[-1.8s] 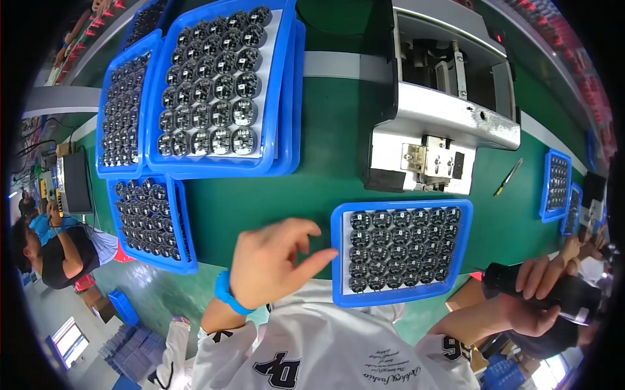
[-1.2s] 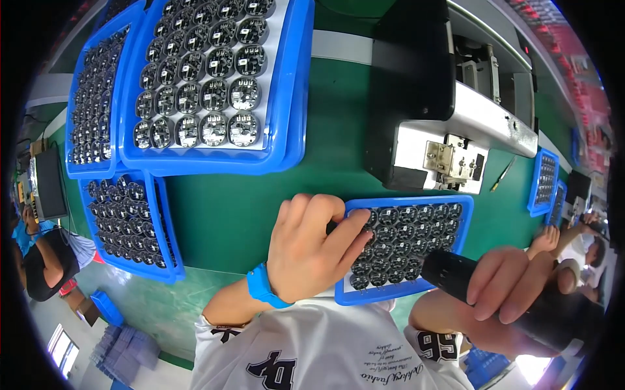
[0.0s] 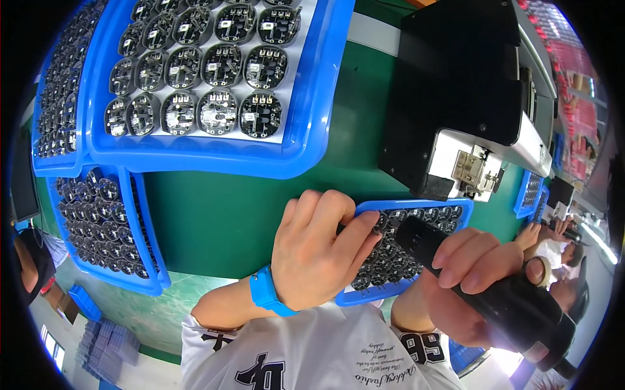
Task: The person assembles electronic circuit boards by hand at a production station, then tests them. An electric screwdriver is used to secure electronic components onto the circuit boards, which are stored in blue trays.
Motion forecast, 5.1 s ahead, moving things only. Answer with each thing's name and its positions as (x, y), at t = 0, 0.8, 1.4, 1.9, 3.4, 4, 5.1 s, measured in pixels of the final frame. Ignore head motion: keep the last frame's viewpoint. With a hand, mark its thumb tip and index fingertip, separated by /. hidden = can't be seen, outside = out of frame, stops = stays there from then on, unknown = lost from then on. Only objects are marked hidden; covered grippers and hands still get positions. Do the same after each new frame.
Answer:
black electric screwdriver: (493, 292) (483, 297) (490, 292) (485, 295) (487, 279) (502, 312) (481, 311)
right hand: (514, 334)/(552, 265) (492, 322)/(520, 281) (510, 364)/(550, 263) (510, 369)/(537, 278) (509, 355)/(526, 253) (515, 384)/(570, 278) (507, 352)/(525, 278)

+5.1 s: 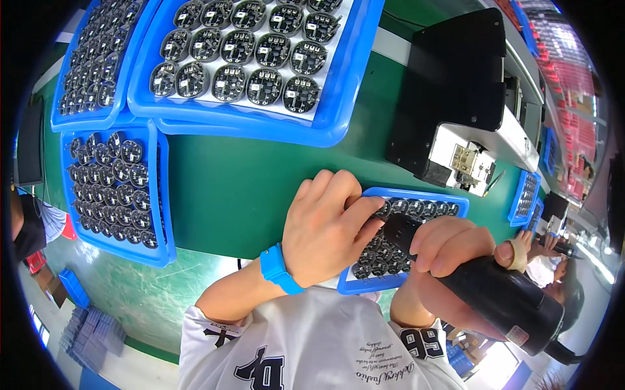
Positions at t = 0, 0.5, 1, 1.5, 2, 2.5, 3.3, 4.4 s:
black electric screwdriver: (480, 281) (472, 285) (469, 289) (466, 284) (454, 289) (458, 284) (500, 286) (484, 287)
right hand: (508, 325)/(518, 243) (489, 352)/(492, 261) (493, 338)/(496, 260) (477, 329)/(485, 265) (438, 310)/(465, 286) (460, 346)/(475, 269) (522, 308)/(542, 243) (456, 278)/(488, 256)

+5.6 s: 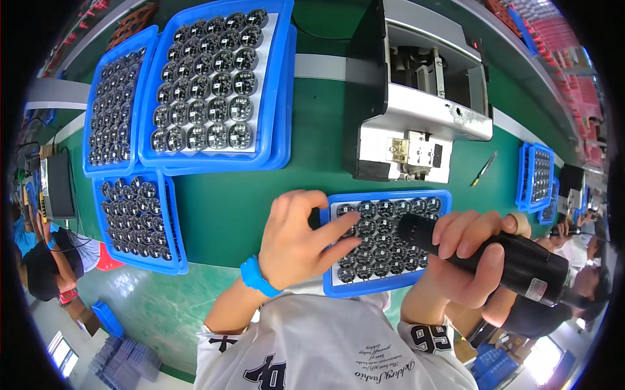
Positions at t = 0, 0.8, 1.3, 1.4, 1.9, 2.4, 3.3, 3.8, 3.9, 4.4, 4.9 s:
black electric screwdriver: (488, 255) (486, 242) (540, 225) (538, 203) (532, 175) (478, 256) (462, 246) (497, 268) (529, 247) (540, 161) (482, 268)
left hand: (350, 241)/(353, 217) (356, 232)/(369, 211) (356, 231)/(369, 209) (356, 231)/(369, 209) (356, 233)/(366, 209) (356, 232)/(369, 212) (356, 231)/(369, 211) (357, 223)/(369, 210) (357, 225)/(370, 210) (353, 222)/(362, 209) (351, 227)/(363, 212)
right hand: (497, 256)/(513, 207) (494, 243)/(500, 194) unknown

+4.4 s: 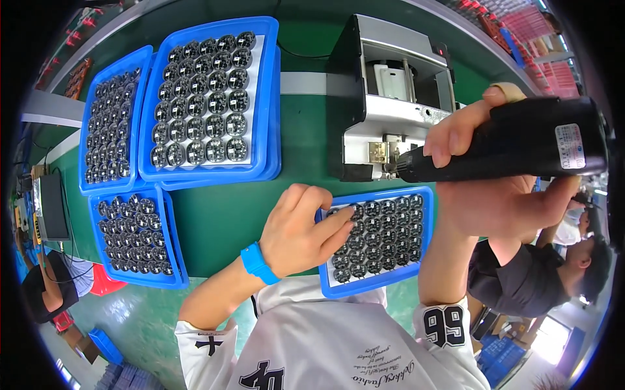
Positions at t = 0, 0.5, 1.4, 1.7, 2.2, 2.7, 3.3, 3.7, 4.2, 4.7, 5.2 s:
black electric screwdriver: (506, 144) (465, 245) (433, 248) (432, 258) (496, 252) (506, 228) (516, 209) (508, 155) (500, 132) (475, 227) (463, 223)
left hand: (342, 225)/(350, 212) (341, 230)/(351, 214) (338, 230)/(349, 216) (344, 229)/(348, 215) (339, 228)/(349, 212) (350, 231)/(366, 213) (354, 224)/(369, 208) (357, 227)/(367, 209) stops
right hand: (579, 178)/(494, 75) (509, 307)/(475, 197) (461, 311)/(419, 216) (389, 243)/(399, 240) (529, 321)/(514, 208) (551, 279)/(521, 180) (573, 264)/(542, 137) (582, 204)/(508, 78) (574, 163)/(482, 71) (521, 288)/(484, 174) (506, 275)/(466, 176)

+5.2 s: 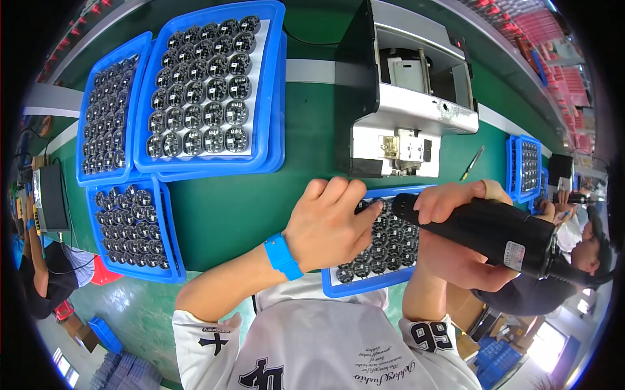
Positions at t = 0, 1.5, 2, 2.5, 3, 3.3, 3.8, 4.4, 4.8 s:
black electric screwdriver: (477, 228) (525, 160) (537, 176) (526, 175) (562, 126) (575, 176) (507, 130) (477, 223) (468, 226)
right hand: (516, 285)/(484, 178) (589, 208)/(516, 81) (597, 214)/(535, 98) (587, 229)/(528, 98) unknown

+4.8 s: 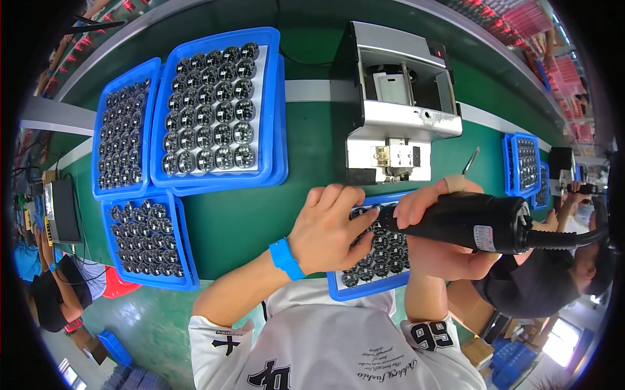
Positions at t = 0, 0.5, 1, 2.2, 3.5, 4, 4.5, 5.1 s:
black electric screwdriver: (457, 221) (454, 234) (500, 221) (503, 152) (509, 150) (502, 160) (488, 214) (476, 213)
left hand: (364, 236)/(373, 216) (365, 232)/(370, 211) (364, 226)/(370, 213) (366, 228)/(376, 209) (366, 227)/(375, 209) (367, 225)/(375, 210) (377, 247)/(381, 235) (383, 250)/(383, 233)
right hand: (508, 265)/(436, 184) (494, 292)/(415, 213) (538, 268)/(484, 169) (566, 183)/(482, 86) (578, 189)/(492, 80) (567, 186)/(491, 103) (529, 246)/(487, 169) (516, 251)/(452, 168)

